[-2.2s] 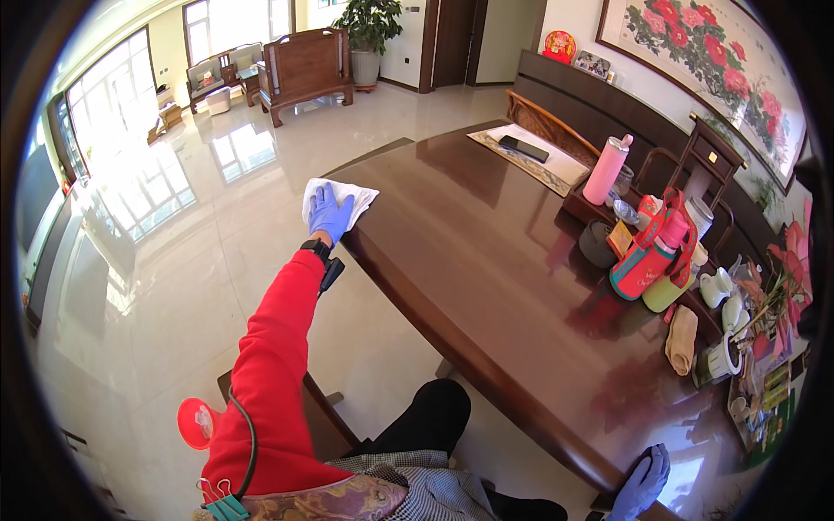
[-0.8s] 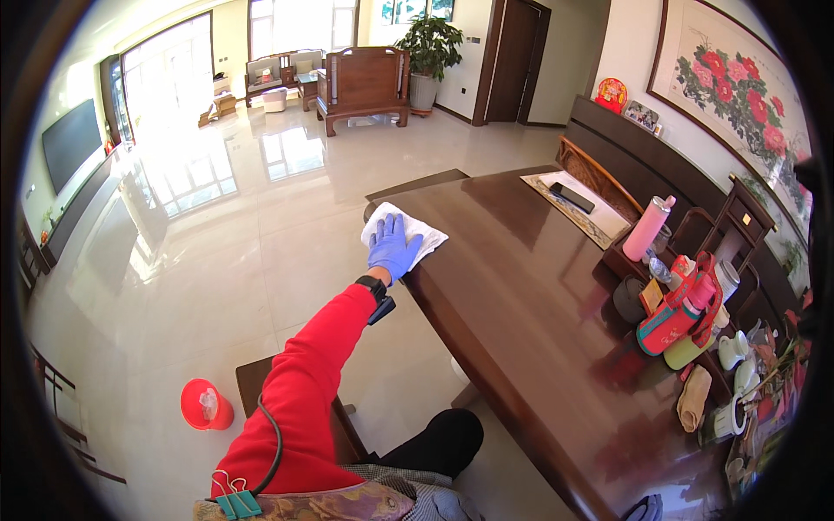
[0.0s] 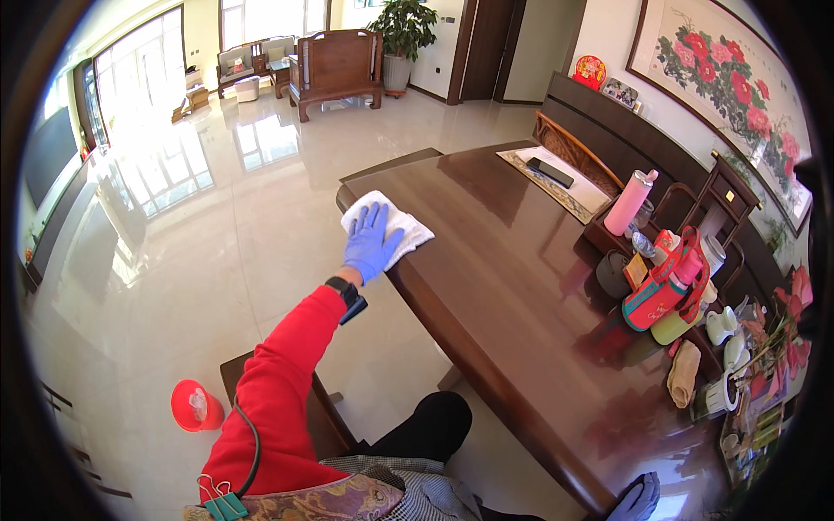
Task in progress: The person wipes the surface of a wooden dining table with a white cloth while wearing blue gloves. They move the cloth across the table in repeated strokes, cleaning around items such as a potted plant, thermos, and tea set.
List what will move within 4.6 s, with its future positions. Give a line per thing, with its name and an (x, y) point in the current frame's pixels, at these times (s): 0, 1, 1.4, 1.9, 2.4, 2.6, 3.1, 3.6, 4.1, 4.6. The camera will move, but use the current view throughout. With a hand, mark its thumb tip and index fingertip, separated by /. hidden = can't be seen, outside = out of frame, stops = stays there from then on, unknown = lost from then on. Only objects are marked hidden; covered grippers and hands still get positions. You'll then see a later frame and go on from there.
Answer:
white cloth: (387, 229) (365, 204) (383, 231) (506, 382) (473, 336) (512, 376) (554, 429) (529, 389) (563, 433) (565, 414)
left hand: (400, 233)/(382, 205) (380, 204)/(359, 184) (395, 238)/(377, 211) (512, 419)/(521, 369) (484, 357)/(482, 311) (513, 407)/(526, 361) (545, 465)/(574, 424) (530, 419)/(546, 374) (552, 467)/(579, 429) (563, 442)/(582, 403)

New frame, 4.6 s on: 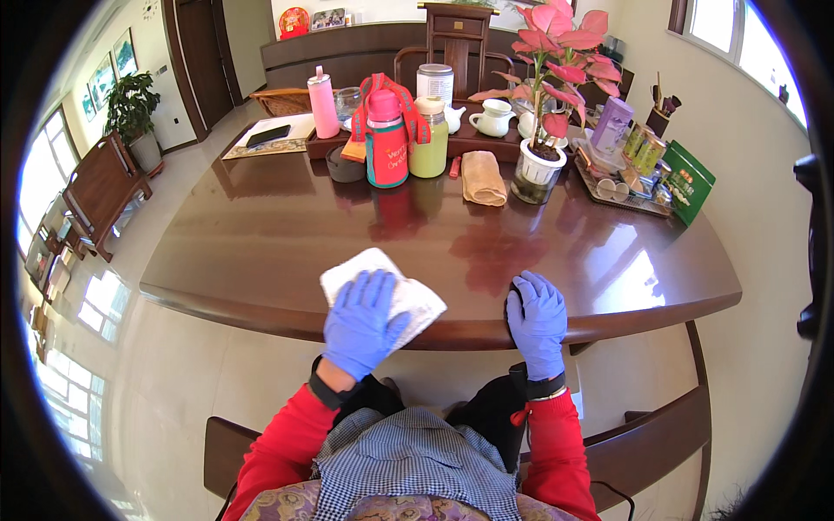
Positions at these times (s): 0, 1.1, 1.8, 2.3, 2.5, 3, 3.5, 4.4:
white cloth: (382, 297) (583, 303) (556, 308) (634, 300) (589, 307) (646, 297) (571, 308) (601, 307)
left hand: (406, 317)/(388, 277) (387, 339)/(365, 285) (357, 335)/(361, 285) (358, 333)/(360, 284) (355, 333)/(358, 285) (355, 335)/(358, 286) (399, 344)/(410, 289) (396, 333)/(416, 289)
right hand: (513, 295)/(518, 281) (565, 317)/(577, 293) (530, 326)/(544, 300) (621, 305)/(631, 292) (566, 323)/(582, 302) (636, 302)/(643, 288) (545, 327)/(560, 303) (579, 325)/(595, 304)

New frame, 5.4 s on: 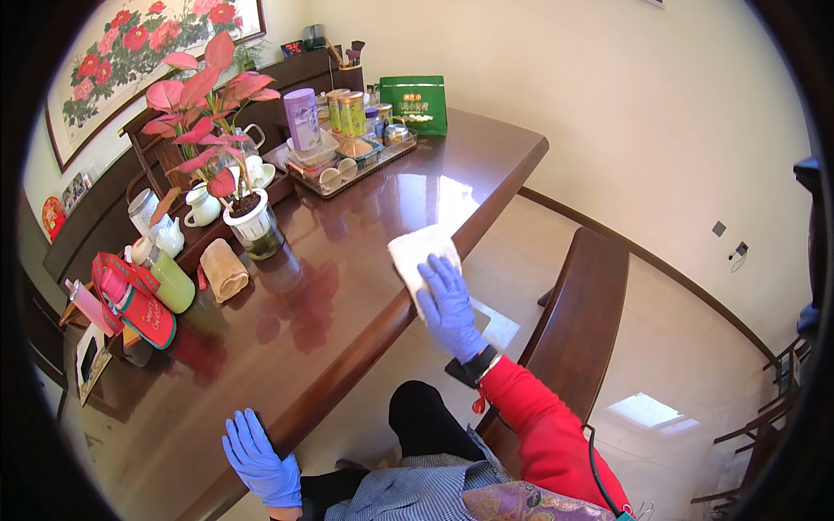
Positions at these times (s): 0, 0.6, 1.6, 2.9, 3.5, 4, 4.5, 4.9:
white cloth: (425, 263) (448, 239) (376, 307) (376, 293) (385, 270) (311, 328) (360, 263) (284, 301)
left hand: (276, 449)/(246, 412) (277, 448)/(248, 412) (284, 450)/(253, 409) (288, 445)/(258, 407) (289, 443)/(261, 407) (294, 435)/(263, 402) stops
right hand: (421, 291)/(424, 265) (439, 261)/(446, 238) (377, 343)/(367, 312) (370, 311)/(366, 293) (378, 281)/(374, 264) (317, 350)/(301, 329) (356, 280)/(351, 260) (288, 323)/(272, 303)

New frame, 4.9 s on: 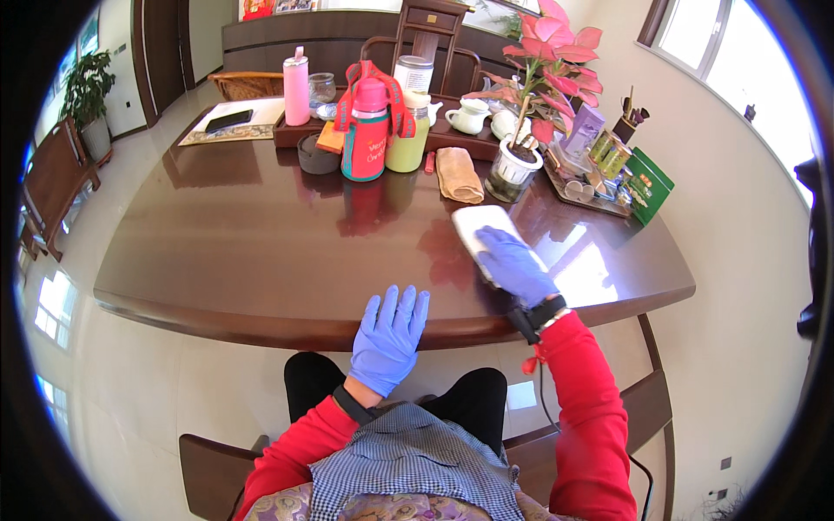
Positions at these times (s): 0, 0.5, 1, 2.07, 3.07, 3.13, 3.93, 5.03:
white cloth: (493, 240) (530, 269) (547, 292) (551, 303) (574, 301) (581, 300) (530, 309) (561, 303)
left hand: (407, 334)/(420, 294) (405, 344)/(420, 296) (399, 344)/(414, 295) (382, 341)/(402, 292) (380, 341)/(400, 293) (380, 341)/(400, 293) (384, 339)/(403, 294) (388, 342)/(404, 297)
right hand: (482, 256)/(479, 232) (522, 293)/(523, 267) (528, 312)/(541, 289) (531, 328)/(547, 305) (546, 329)/(563, 308) (563, 322)/(578, 303) (507, 341)/(524, 315) (539, 329)/(554, 307)

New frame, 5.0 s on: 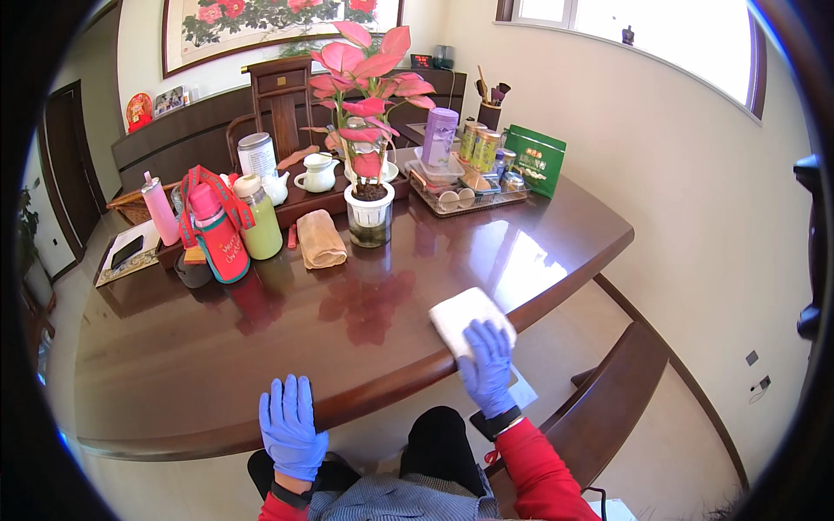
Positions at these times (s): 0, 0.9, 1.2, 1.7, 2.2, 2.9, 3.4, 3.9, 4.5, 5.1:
white cloth: (472, 324) (463, 328) (510, 301) (433, 340) (474, 316) (437, 337) (264, 402) (400, 357) (323, 389) (328, 388)
right hand: (460, 358)/(465, 332) (453, 359)/(457, 333) (501, 322)/(506, 301) (424, 376)/(424, 349) (469, 343)/(471, 318) (436, 372)/(431, 341) (276, 440)/(252, 417) (397, 398)/(387, 366) (335, 430)/(311, 406) (333, 428)/(315, 400)

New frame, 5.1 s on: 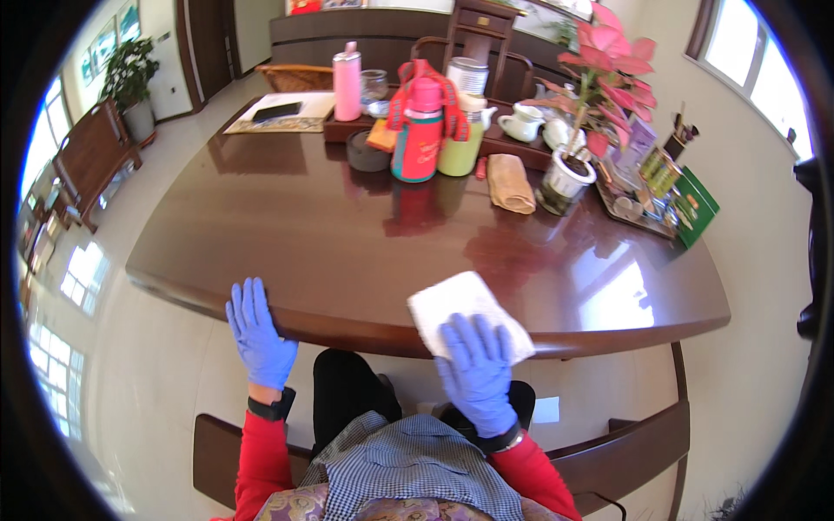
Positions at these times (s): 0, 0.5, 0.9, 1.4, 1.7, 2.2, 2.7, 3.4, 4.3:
white cloth: (468, 322) (577, 314) (588, 314) (608, 316) (650, 311) (619, 320) (653, 319) (664, 320) (663, 321)
left hand: (283, 328)/(258, 278) (364, 332)/(337, 286) (399, 334)/(382, 292) (391, 333)/(377, 294) (389, 331)/(376, 293) (386, 330)/(372, 294) (388, 330)/(377, 293) (387, 329)/(375, 293) (374, 324)/(367, 289)
right hand: (447, 360)/(451, 327) (555, 342)/(569, 313) (566, 335)/(583, 312) (587, 338)/(603, 316) (636, 326)/(647, 313) (598, 345)/(616, 326) (636, 335)/(649, 323) (649, 333)/(659, 322) (647, 334)/(658, 324)

